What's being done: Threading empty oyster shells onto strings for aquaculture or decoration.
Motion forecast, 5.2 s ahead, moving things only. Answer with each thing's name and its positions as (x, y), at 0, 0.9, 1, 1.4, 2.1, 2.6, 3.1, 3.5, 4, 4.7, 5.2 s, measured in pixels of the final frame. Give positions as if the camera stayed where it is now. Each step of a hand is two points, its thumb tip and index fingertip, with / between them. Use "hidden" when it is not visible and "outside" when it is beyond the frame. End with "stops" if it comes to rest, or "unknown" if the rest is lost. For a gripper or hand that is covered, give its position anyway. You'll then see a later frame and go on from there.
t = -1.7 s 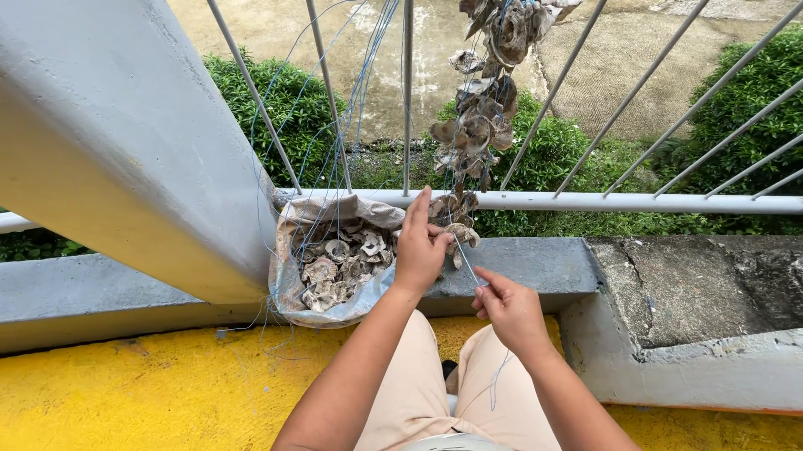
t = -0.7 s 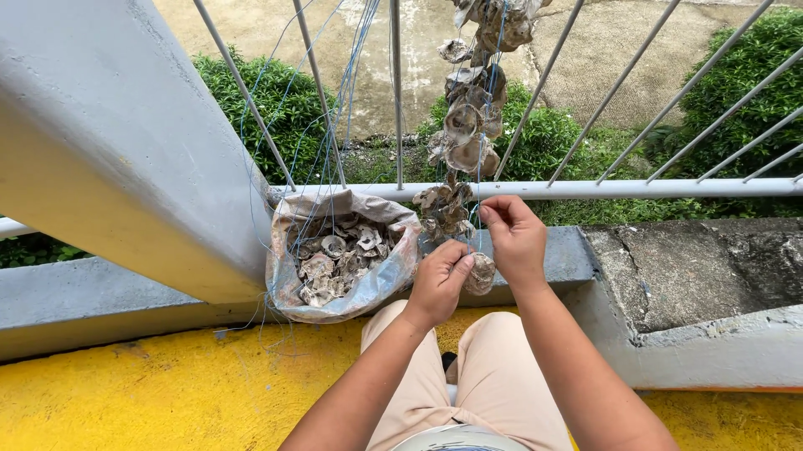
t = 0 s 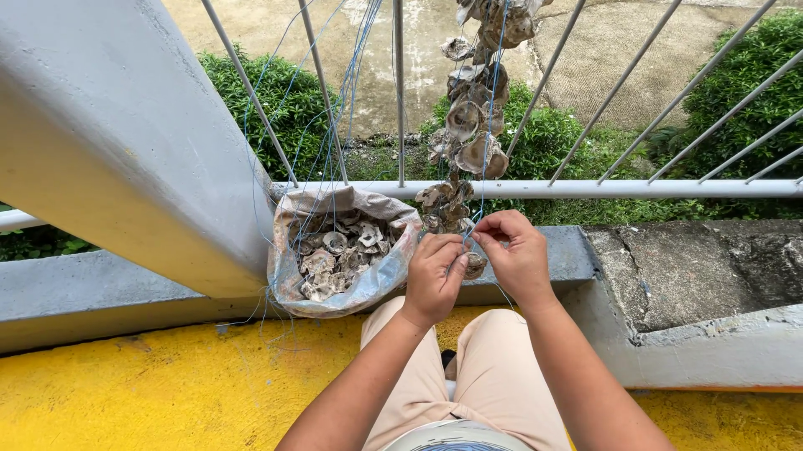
blue string of oyster shells: (477, 157) (481, 174) (474, 167) (478, 160) (471, 161) (478, 167) (476, 163) (464, 156) (472, 161) (470, 171) (465, 164)
tan oyster shell: (472, 264) (476, 252) (474, 251) (473, 252) (470, 245) (486, 263) (477, 244) (472, 230) (477, 222) stops
whitish oblong oyster shell: hidden hidden hidden hidden hidden hidden hidden hidden hidden (419, 284) (401, 251)
left hand: (464, 259)/(466, 253) (466, 262)/(467, 253) (466, 262)/(467, 253) (465, 261)/(463, 260) (462, 258)/(462, 253) (479, 274)/(479, 265) (479, 252)/(479, 251) (460, 238)/(458, 224) (344, 270)/(341, 263) (413, 266)/(432, 269) (394, 242)/(401, 234)
right hand: (479, 234)/(480, 229) (505, 269)/(501, 273) (501, 304)/(492, 307) (491, 386)/(482, 376) (467, 275)/(463, 275) (493, 291)/(493, 290) (474, 301)/(473, 302) (466, 274)/(463, 271) (458, 245)/(456, 246) (502, 241)/(491, 242) (495, 260)/(490, 258)

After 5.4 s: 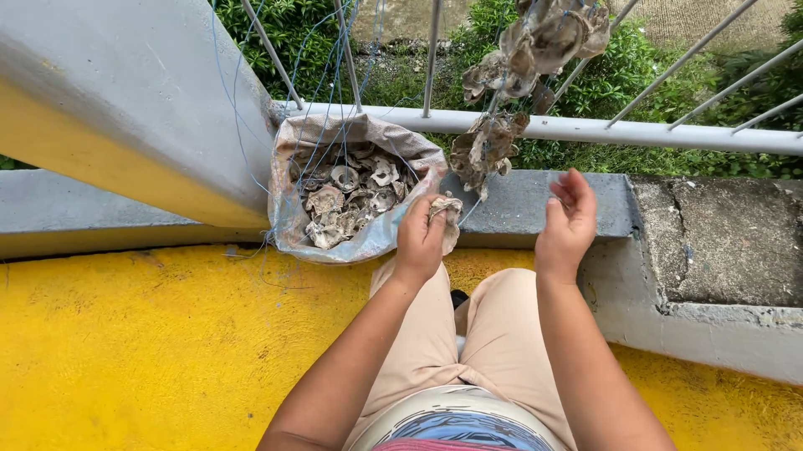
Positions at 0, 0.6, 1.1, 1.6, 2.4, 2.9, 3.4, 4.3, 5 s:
whitish oblong oyster shell: (445, 222) (494, 264) (501, 273) (462, 232) (470, 239) (464, 227) (454, 243) (457, 254) (455, 258)
left hand: (441, 210)/(446, 200) (486, 267)/(493, 250) (493, 275)/(500, 260) (463, 223)/(472, 207) (475, 228)/(481, 213) (471, 231)/(472, 221) (457, 242)/(462, 232) (458, 247)/(462, 232) (460, 249)/(463, 248)
right hand: (544, 201)/(559, 177) (489, 156)/(520, 121) (496, 186)/(480, 169) (507, 218)/(502, 211) (489, 220)/(485, 210) (483, 239)/(476, 221) (560, 270)/(566, 258) (480, 294)/(479, 285) (494, 221)/(496, 213)

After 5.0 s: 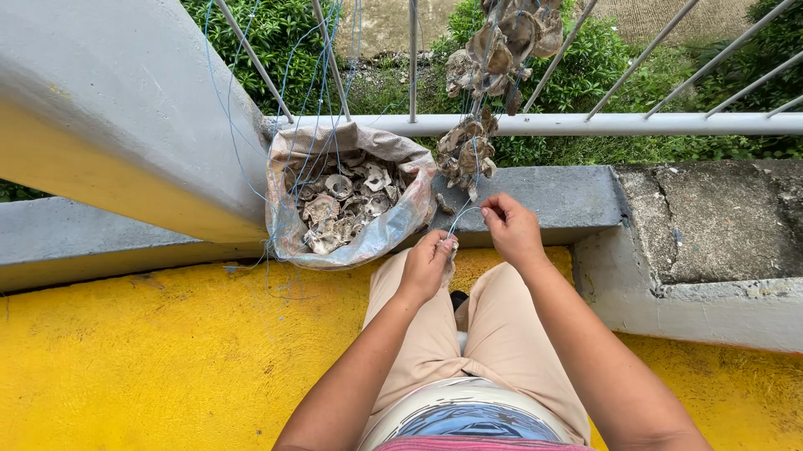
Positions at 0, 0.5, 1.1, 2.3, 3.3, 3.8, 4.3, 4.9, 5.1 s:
whitish oblong oyster shell: (448, 253) (460, 256) (467, 258) (463, 259) (459, 247) (469, 260) (475, 262) (463, 239) (463, 237)
left hand: (451, 244)/(454, 243) (462, 254)/(461, 243) (470, 249)/(468, 248) (465, 238)/(464, 251) (459, 231)/(460, 234) (471, 241)/(472, 240) (482, 255)/(481, 252) (466, 220)/(471, 229) (463, 211)/(471, 223)
right hand: (483, 215)/(484, 208) (486, 259)/(484, 243) (479, 221)/(480, 217) (476, 222)/(473, 220) (489, 263)/(486, 255) (493, 287)/(496, 288) (472, 310)/(475, 311) (480, 265)/(480, 266) (483, 252)/(475, 267)

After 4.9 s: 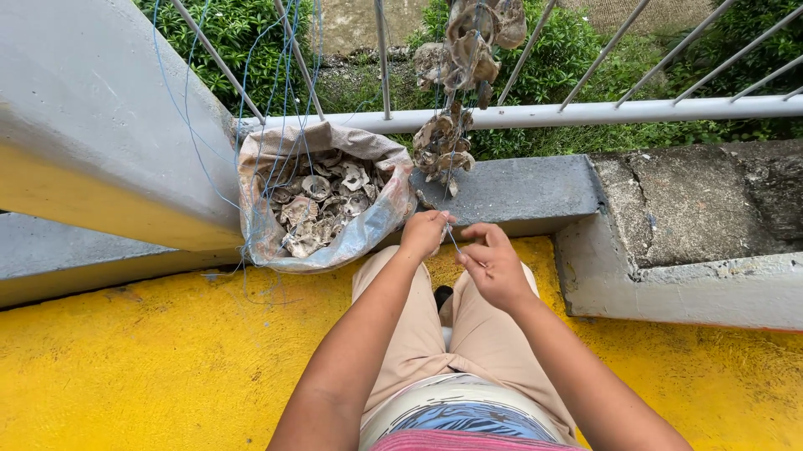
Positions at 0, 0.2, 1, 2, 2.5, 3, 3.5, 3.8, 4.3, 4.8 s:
round gray oyster shell: hidden hidden hidden hidden (320, 178) (425, 214) (439, 228) (437, 222) (438, 221) (437, 244)
left hand: (447, 211)/(452, 220) (444, 203)/(452, 214) (426, 181)/(435, 197) (295, 192)/(294, 189) (318, 176)/(318, 177) (428, 218)/(428, 200) (441, 230)/(442, 217) (445, 221)/(445, 218) (451, 222)/(451, 223) (439, 244)/(441, 238)
right hand: (460, 256)/(459, 257) (463, 244)/(456, 258) (504, 280)/(499, 286) (481, 237)/(481, 223) (477, 227)/(474, 219) (469, 224)/(464, 218) (457, 231)/(457, 222) (457, 227)/(454, 203) (446, 213)/(443, 205) (490, 264)/(483, 266)

